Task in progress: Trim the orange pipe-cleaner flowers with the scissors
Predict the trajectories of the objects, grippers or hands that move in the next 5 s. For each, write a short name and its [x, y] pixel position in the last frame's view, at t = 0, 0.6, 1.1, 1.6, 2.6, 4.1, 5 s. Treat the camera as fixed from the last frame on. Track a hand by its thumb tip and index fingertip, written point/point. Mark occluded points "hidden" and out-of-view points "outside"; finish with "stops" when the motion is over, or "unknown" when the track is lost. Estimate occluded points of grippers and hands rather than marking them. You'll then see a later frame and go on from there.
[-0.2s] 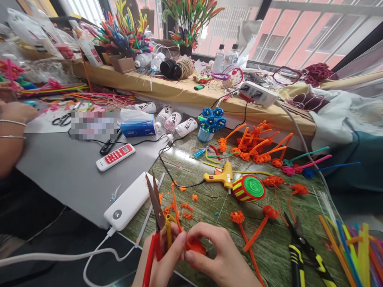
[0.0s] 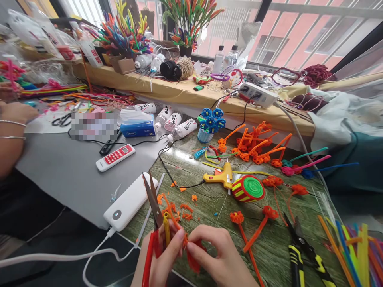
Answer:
red-handled scissors: [157, 222] [151, 212] [161, 216] [162, 217] hidden [162, 213] [164, 224]
orange pipe-cleaner flower with stem: [194, 256] [200, 265] [200, 262] [200, 262] [203, 255] [206, 255] [219, 224]
left hand: [186, 223]/[179, 248] [175, 207]/[174, 222] [187, 217]/[182, 225] [186, 217]/[184, 230] unknown
right hand: [182, 240]/[186, 262] [192, 244]/[188, 260] [190, 244]/[189, 256] [190, 246]/[190, 254] [192, 240]/[196, 258] [199, 232]/[193, 246] [223, 212]/[212, 215]

